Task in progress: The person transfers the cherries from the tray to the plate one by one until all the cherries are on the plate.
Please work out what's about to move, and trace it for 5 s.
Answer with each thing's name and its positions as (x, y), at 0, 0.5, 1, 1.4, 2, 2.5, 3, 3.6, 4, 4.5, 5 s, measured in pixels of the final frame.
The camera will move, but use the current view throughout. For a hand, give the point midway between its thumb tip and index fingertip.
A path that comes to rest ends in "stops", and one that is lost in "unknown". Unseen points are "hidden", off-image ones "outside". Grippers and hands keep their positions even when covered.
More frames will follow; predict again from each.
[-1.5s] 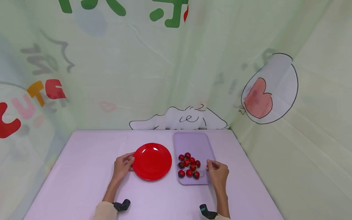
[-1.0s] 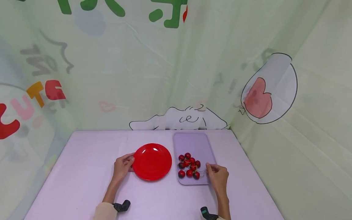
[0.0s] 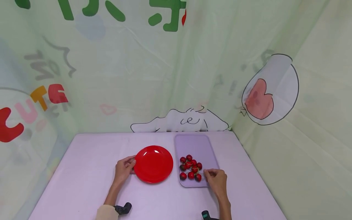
pair of red cherries with joined stems: (196, 174) (196, 174) (196, 174) (198, 173) (198, 171) (198, 170) (199, 168) (199, 167) (198, 166) (196, 164) (194, 163)
single red cherry: (199, 166) (199, 166) (199, 166) (203, 167) (203, 167) (205, 168) (205, 167) (206, 170) (205, 170) hidden hidden
right hand: (213, 171) (212, 172) (213, 171) (213, 171) (214, 170) (214, 169) (214, 168) (215, 167) (214, 166) (212, 165) (210, 162)

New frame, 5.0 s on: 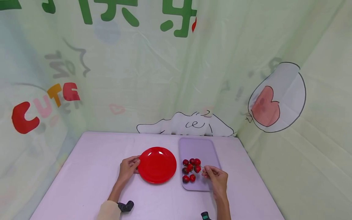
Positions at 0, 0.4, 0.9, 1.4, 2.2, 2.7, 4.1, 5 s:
pair of red cherries with joined stems: (197, 166) (195, 164) (192, 164) (186, 165) (177, 164) (172, 165) (155, 167) (150, 168)
right hand: (214, 166) (211, 165) (207, 164) (201, 165) (193, 164) (189, 164) (171, 163) (165, 163)

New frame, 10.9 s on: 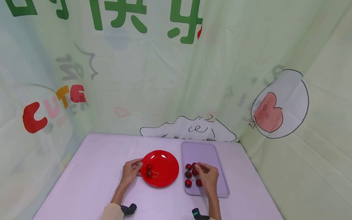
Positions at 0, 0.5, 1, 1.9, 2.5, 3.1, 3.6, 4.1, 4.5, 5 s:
right hand: (205, 164) (211, 166) (214, 168) (214, 173) (213, 174) (213, 175) (212, 174) (212, 174) (212, 172) (210, 170)

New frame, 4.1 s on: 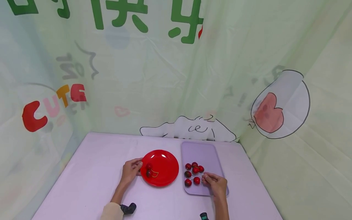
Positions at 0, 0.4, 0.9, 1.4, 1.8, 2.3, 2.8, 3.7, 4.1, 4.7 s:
pair of red cherries with joined stems: (196, 175) (195, 173) (194, 171) (192, 170) (192, 170) (191, 169) (188, 168) (184, 167) (182, 167) (178, 168)
right hand: (212, 174) (212, 172) (210, 170) (208, 169) (207, 168) (207, 168) (204, 166) (200, 166) (198, 165) (194, 166)

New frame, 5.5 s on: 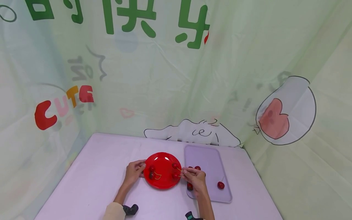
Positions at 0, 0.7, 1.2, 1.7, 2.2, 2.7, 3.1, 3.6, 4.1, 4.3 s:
pair of red cherries with joined stems: (175, 170) (171, 171) (168, 172) (165, 172) (164, 173) (161, 173) stops
right hand: (192, 168) (187, 168) (185, 169) (182, 169) (180, 170) (178, 168) (176, 168) stops

